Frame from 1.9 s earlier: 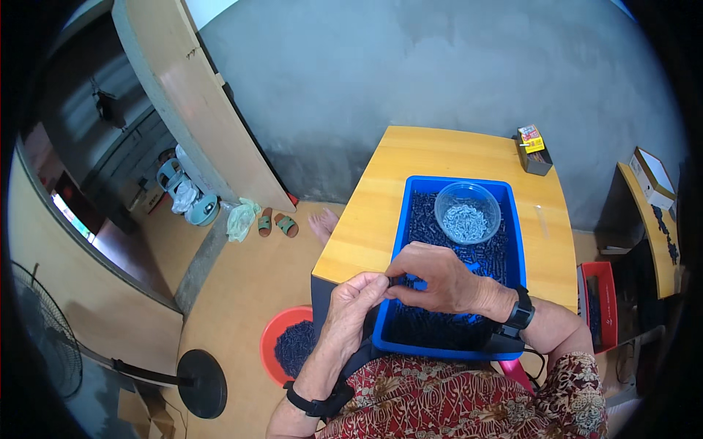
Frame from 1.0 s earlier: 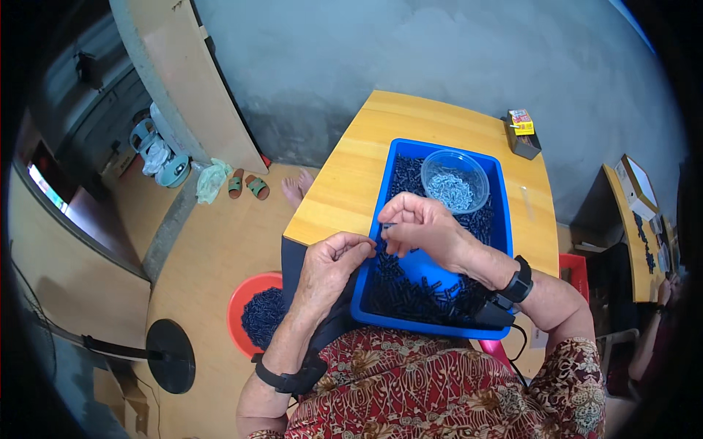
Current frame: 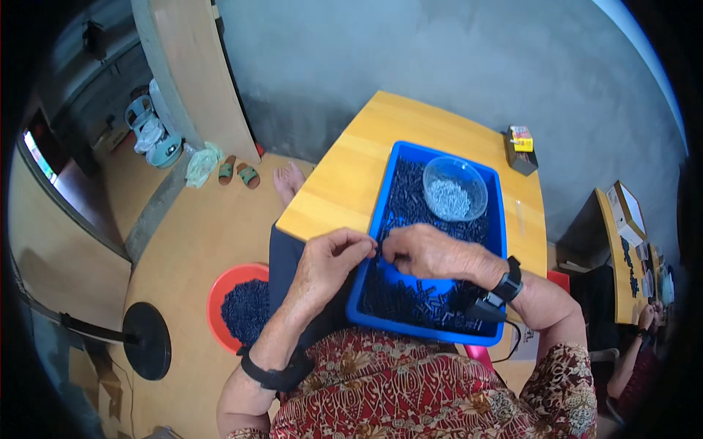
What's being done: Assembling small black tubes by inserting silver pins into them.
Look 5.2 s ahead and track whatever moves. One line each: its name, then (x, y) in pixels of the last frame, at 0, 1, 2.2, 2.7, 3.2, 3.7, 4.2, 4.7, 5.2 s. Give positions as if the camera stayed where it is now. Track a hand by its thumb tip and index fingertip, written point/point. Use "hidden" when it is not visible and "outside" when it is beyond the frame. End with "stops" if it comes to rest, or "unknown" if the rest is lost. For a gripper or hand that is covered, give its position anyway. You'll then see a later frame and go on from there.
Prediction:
left hand: (368, 245)/(372, 246) (373, 246)/(375, 247) (376, 251)/(384, 246) (373, 255)/(377, 254) (377, 257)/(375, 248) (383, 256)/(387, 251) (382, 260)/(379, 256) (383, 253)/(381, 248) (386, 251)/(386, 246)
right hand: (399, 263)/(393, 259) (405, 252)/(400, 247) (387, 251)/(388, 244) (387, 255)/(383, 246) (391, 251)/(388, 240) (395, 251)/(392, 243) (424, 268)/(421, 262) (426, 270)/(424, 264) (397, 267)/(392, 250)

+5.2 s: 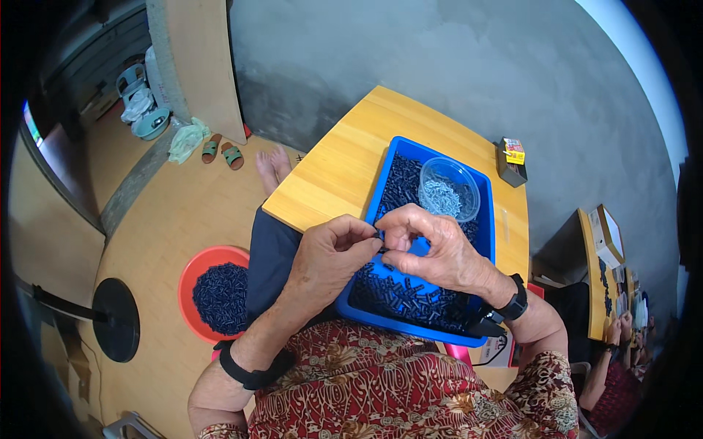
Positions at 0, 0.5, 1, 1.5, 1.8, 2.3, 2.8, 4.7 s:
small black tube: (379, 235) (378, 238) (378, 238) (380, 246) (381, 256) (379, 248) (376, 236) hidden
left hand: (378, 244)/(377, 238) (378, 243)/(379, 240) (376, 242)/(378, 236) (378, 252)/(378, 246) (376, 253)/(377, 246) (373, 249)/(375, 234) (367, 233)/(369, 218) (372, 242)/(377, 239)
right hand: (388, 260)/(385, 243) (386, 249)/(385, 238) (383, 246)/(383, 238) (389, 249)/(385, 240) (388, 254)/(381, 240) (398, 233)/(396, 224) (390, 245)/(386, 234) (380, 255)/(383, 237)

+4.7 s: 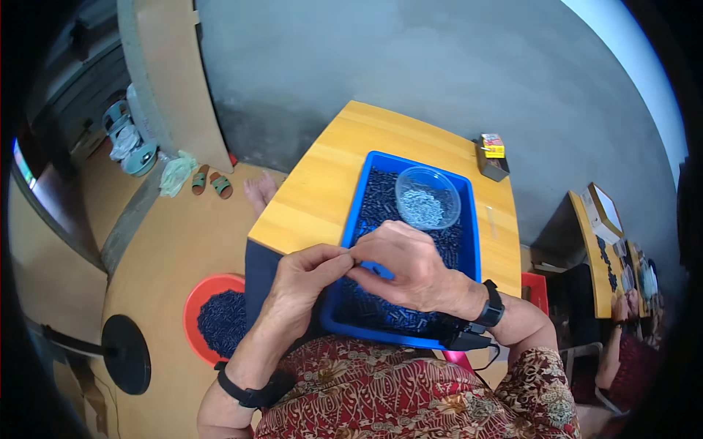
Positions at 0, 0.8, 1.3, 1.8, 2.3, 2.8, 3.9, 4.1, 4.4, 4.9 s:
small black tube: hidden (344, 256) (340, 255) (340, 251) (344, 249) (343, 248) (359, 258) (363, 260) (366, 262) (368, 260)
left hand: (350, 260)/(356, 256) (342, 257)/(347, 252) (338, 255)/(342, 253) (337, 252)/(342, 248) (340, 251)/(346, 248) (342, 250)/(346, 248) (357, 264)/(359, 257) (362, 266)/(366, 259) stops
right hand: (358, 271)/(357, 254) (427, 203)/(423, 192) (427, 215)/(421, 207) (419, 216)/(413, 210) (388, 247)/(381, 238) (397, 250)/(392, 244) (377, 249)/(373, 246) (375, 252)/(369, 246) (379, 248)/(374, 244) (375, 253)/(371, 252)

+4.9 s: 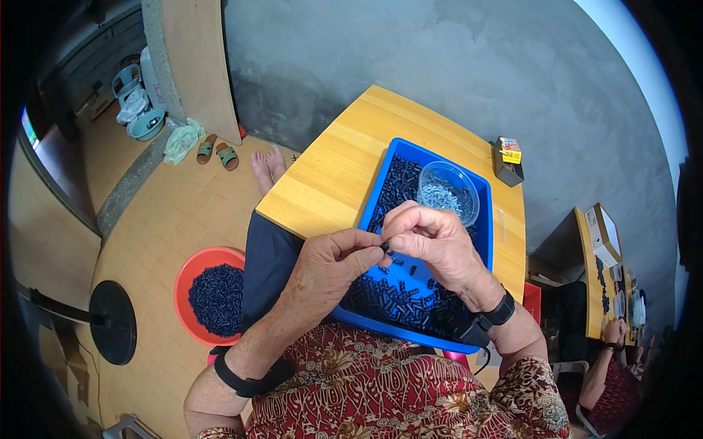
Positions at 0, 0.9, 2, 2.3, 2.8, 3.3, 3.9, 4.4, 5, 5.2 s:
small black tube: (386, 247) hidden hidden (369, 236) (367, 237) (367, 238) (367, 237) (380, 239) (371, 225) (370, 228)
left hand: (382, 251)/(387, 246) (368, 247)/(376, 239) (373, 245)/(378, 244) (366, 239)/(372, 241) (368, 243)/(369, 245) (365, 242)/(367, 245) (366, 240)/(368, 241) (377, 246)/(381, 242) (370, 233)/(373, 228) (366, 233)/(370, 229)
right hand: (395, 241)/(390, 239) (380, 257)/(382, 239) (384, 253)/(385, 237) (396, 259)/(392, 240) (409, 283)/(414, 278) (414, 303)/(412, 293) (408, 306)/(407, 298) (400, 273)/(403, 264) (398, 261)/(397, 254) (408, 277)/(403, 270)

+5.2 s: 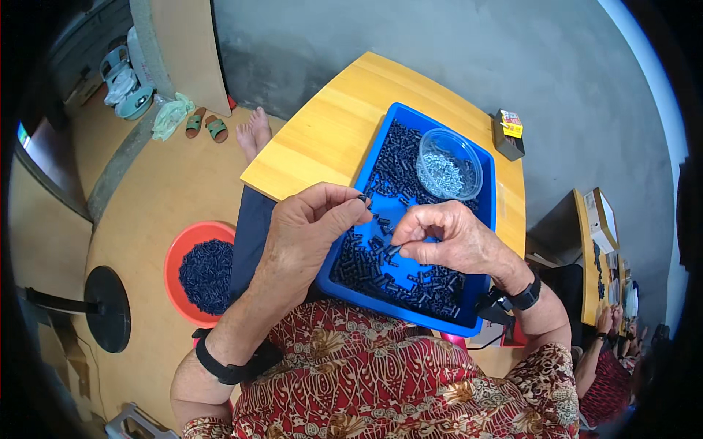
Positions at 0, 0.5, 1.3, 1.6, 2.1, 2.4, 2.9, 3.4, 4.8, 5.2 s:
small black tube: (362, 199) (355, 199) (358, 201) (361, 203) (375, 216) (373, 212) (372, 212) (375, 214) (385, 223) (389, 225)
left hand: (358, 204)/(362, 200) (354, 203)/(358, 200) (355, 205)/(359, 203) (358, 208)/(362, 204) (370, 224)/(375, 215) (369, 218)/(373, 212) (368, 217)/(374, 210) (371, 221)/(377, 213) (382, 232)/(382, 221) (384, 235)/(382, 223)
right hand: (404, 253)/(399, 246) (408, 280)/(408, 278) (394, 290)/(398, 284) (405, 272)/(409, 266) (393, 236)/(400, 230) (391, 228)/(394, 218) (394, 225)/(381, 205) (393, 230)/(384, 207) (402, 211)/(401, 207) (398, 217)/(400, 214)

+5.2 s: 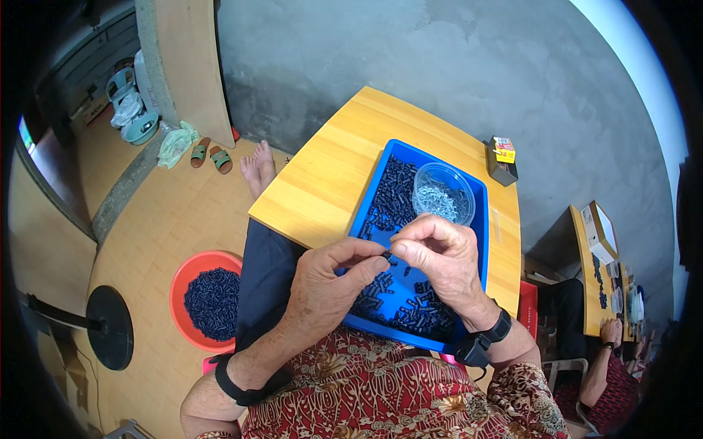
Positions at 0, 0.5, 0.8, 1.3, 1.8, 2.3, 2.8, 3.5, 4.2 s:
small black tube: (387, 255) (384, 254) (378, 246) (380, 251) (383, 258) (385, 257) (383, 261) (377, 265) hidden
left hand: (383, 264)/(381, 254) (382, 263)/(384, 257) (375, 252)/(380, 246) (373, 254)/(381, 252) (379, 265)/(386, 263) (381, 265)/(386, 263) (378, 265)/(386, 263) (375, 268)/(381, 264) (375, 271)/(379, 274)
right hand: (394, 248)/(396, 245) (387, 263)/(392, 252) (379, 268)/(387, 236) (376, 265)/(383, 241) (378, 277)/(390, 250) (401, 292)/(414, 267) (383, 282)/(408, 264) (377, 277)/(400, 266) (374, 280)/(395, 271)

